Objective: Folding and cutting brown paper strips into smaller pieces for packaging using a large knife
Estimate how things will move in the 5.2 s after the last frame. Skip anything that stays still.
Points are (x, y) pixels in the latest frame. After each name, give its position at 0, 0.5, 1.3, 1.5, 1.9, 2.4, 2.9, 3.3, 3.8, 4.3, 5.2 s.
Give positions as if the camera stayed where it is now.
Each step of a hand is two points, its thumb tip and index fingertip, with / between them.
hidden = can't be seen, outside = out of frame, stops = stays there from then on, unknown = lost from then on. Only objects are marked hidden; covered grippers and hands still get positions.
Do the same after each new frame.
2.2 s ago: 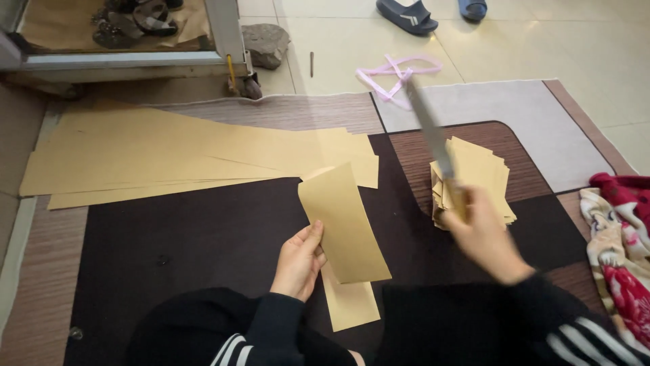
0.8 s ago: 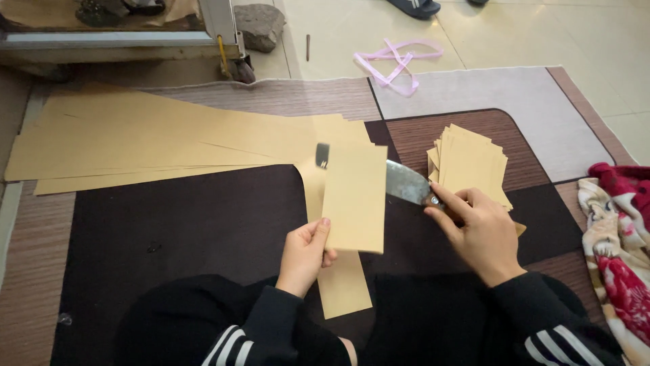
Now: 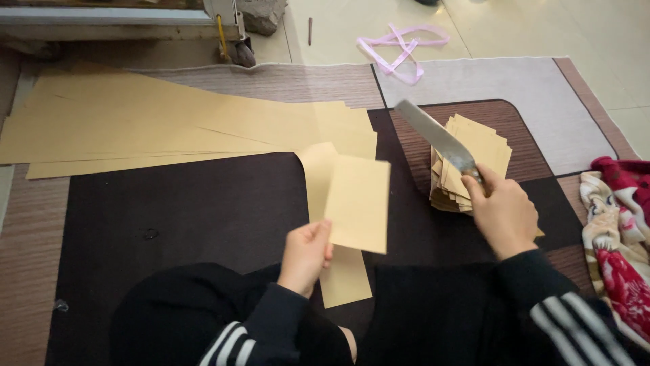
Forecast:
large knife with wooden handle: (459, 158) (413, 194) (430, 164) stops
short folded brown paper: (359, 203) (353, 197) (475, 152) (477, 166) (479, 159) stops
medium brown paper strip: (338, 254) (338, 254) (338, 254) (338, 254) (362, 194) (429, 143) (318, 191) (330, 192) (375, 205) (383, 211) (385, 217)
left hand: (326, 222)/(339, 227) (325, 219)/(333, 221) (327, 219)/(336, 217) (314, 210)/(314, 206) (312, 195)/(315, 193) (324, 216)/(334, 206) (286, 200)/(278, 183) (306, 201)/(313, 188) (347, 219)/(347, 214) (358, 225)/(357, 227) (363, 230)/(362, 233)
right hand: (468, 179)/(481, 169) (404, 199)/(403, 203) (498, 167)/(496, 172) (501, 179)/(502, 185) (464, 169)/(464, 170) (392, 189)/(384, 205) (371, 220)/(373, 234) (366, 215)/(373, 230) (379, 199)/(380, 173) (374, 203)/(367, 195) (365, 213)/(359, 199)

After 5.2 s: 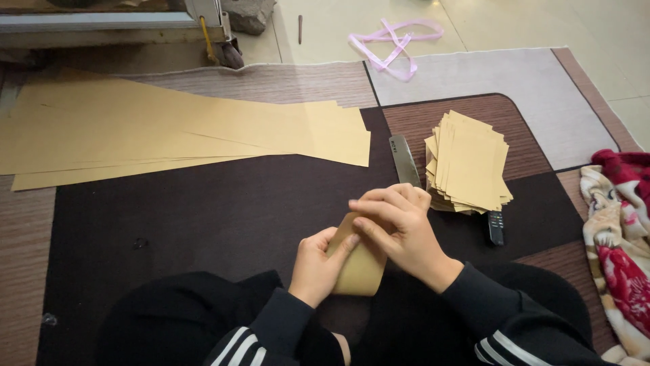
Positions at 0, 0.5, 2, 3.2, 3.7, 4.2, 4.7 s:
medium brown paper strip: (359, 259) (361, 262) (347, 240) (367, 226) (351, 212) (344, 209) (338, 215)
left hand: (356, 239)/(355, 241) (359, 243)/(358, 245) (338, 217)/(337, 226) (350, 245)/(343, 247) (290, 208)/(303, 209) (282, 197)/(288, 201) (278, 197)/(282, 199)
right hand: (357, 223)/(349, 208) (362, 221)/(357, 219) (371, 205)/(370, 185) (401, 181)/(396, 183) (408, 174)/(401, 173) (404, 184)/(397, 182) (394, 185)/(388, 185)

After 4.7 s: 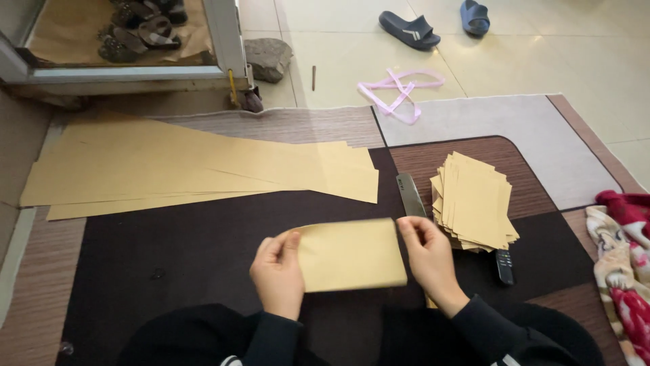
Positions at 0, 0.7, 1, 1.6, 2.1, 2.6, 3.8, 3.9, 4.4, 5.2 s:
large knife with wooden handle: (414, 207) (414, 207) (414, 207) (414, 207) (414, 207) (419, 235) (385, 237) (381, 237) (391, 223) (412, 238)
medium brown paper strip: (350, 255) (357, 311) (351, 316) (353, 287) (358, 254) (323, 237) (309, 233) (315, 235) (337, 225) (344, 233)
left hand: (294, 237)/(298, 238) (350, 269)/(342, 270) (358, 274)/(348, 277) (336, 256)/(336, 261) (340, 271)/(333, 247) (309, 242)/(320, 242) (293, 238)/(296, 234) (298, 239)/(301, 237) (305, 244)/(318, 246) (310, 250)/(326, 259)
right hand: (403, 226)/(398, 227) (360, 273)/(355, 260) (366, 268)/(366, 270) (378, 247)/(380, 249) (400, 231)/(393, 233) (416, 267)/(425, 256) (398, 261)/(400, 224) (395, 261)/(398, 222) (402, 247)/(409, 215) (403, 260)/(418, 255)

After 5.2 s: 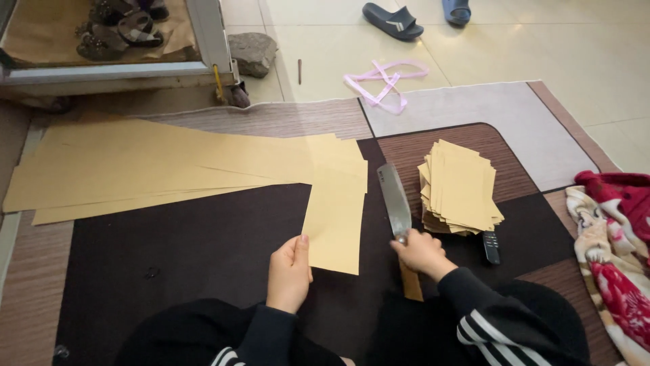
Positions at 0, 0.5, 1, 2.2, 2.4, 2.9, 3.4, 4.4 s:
medium brown paper strip: (335, 219) (400, 188) (468, 180) (440, 183) stops
long brown paper strip: (208, 153) (208, 153) (208, 153) (211, 150) (204, 152) (314, 255) (345, 223) (338, 235)
left hand: (302, 238)/(318, 245) (333, 244)/(338, 238) (326, 238)/(339, 240) (334, 239)/(345, 243) (316, 248)/(288, 217) (325, 265)/(318, 259) (330, 238)/(318, 234) (316, 227)/(307, 209)
right hand: (393, 245)/(408, 240) (418, 203)/(415, 208) (490, 195)/(487, 197) (366, 192)/(364, 189) (366, 197)/(360, 191) (505, 239)/(482, 223) (452, 169)/(439, 189) (343, 255)/(346, 243)

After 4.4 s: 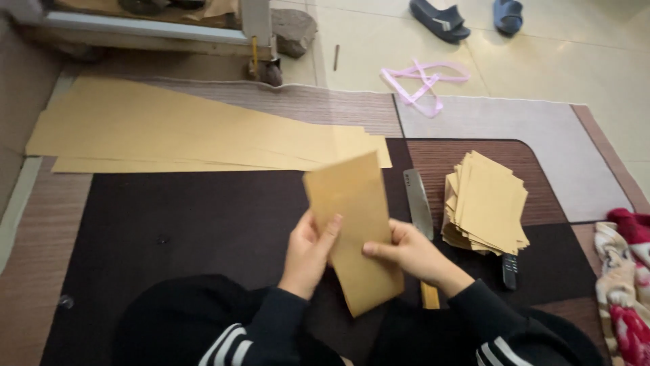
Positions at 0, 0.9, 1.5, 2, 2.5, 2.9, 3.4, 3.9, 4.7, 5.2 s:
long brown paper strip: (355, 232) (372, 262) (375, 264) (372, 266) (368, 267) (370, 274) (370, 277) (446, 243) (422, 207) (358, 223)
left hand: (340, 220)/(331, 202) (350, 236)/(360, 242) (351, 238)/(354, 224) (340, 233)/(352, 251) (336, 235)/(348, 250) (346, 241)/(355, 242) (352, 240)/(360, 238) (368, 296)/(360, 288) (300, 216)/(304, 217) (266, 204)/(265, 197)
right hand: (362, 253)/(367, 240) (385, 217)/(387, 195) (388, 215)/(391, 199) (385, 217)/(386, 205) (382, 217)/(382, 207) (370, 223)/(367, 209) (371, 223)/(369, 219) (544, 161)/(541, 164) (548, 173)/(537, 169) (473, 192)/(475, 193)

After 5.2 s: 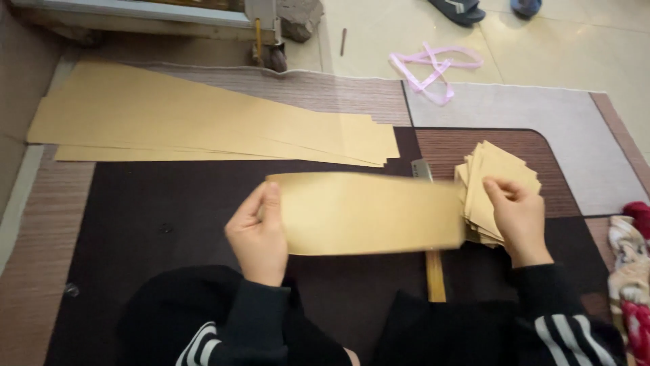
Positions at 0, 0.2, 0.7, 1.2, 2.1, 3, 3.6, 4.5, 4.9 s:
large knife with wooden handle: (434, 256) (434, 256) (434, 256) (434, 256) (434, 256) (453, 222) (450, 168) (456, 228) (453, 224)
long brown paper strip: (368, 213) (351, 239) (353, 260) (365, 240) (355, 242) (326, 263) (311, 225) (317, 246) (345, 252)
left hand: (274, 191)/(273, 184) (317, 203)/(321, 192) (347, 225)/(351, 217) (343, 219)/(344, 225) (328, 218)/(328, 218) (315, 237)/(318, 236) (286, 199)/(301, 196) (287, 205)/(295, 203) (327, 226)/(328, 220)
right hand: (490, 185)/(491, 186) (442, 190)/(433, 179) (376, 241)/(370, 216) (383, 214)/(382, 210) (380, 314)/(366, 268) (434, 239)/(430, 247) (438, 207)/(453, 201) (471, 254)/(475, 222) (463, 252)/(465, 219)

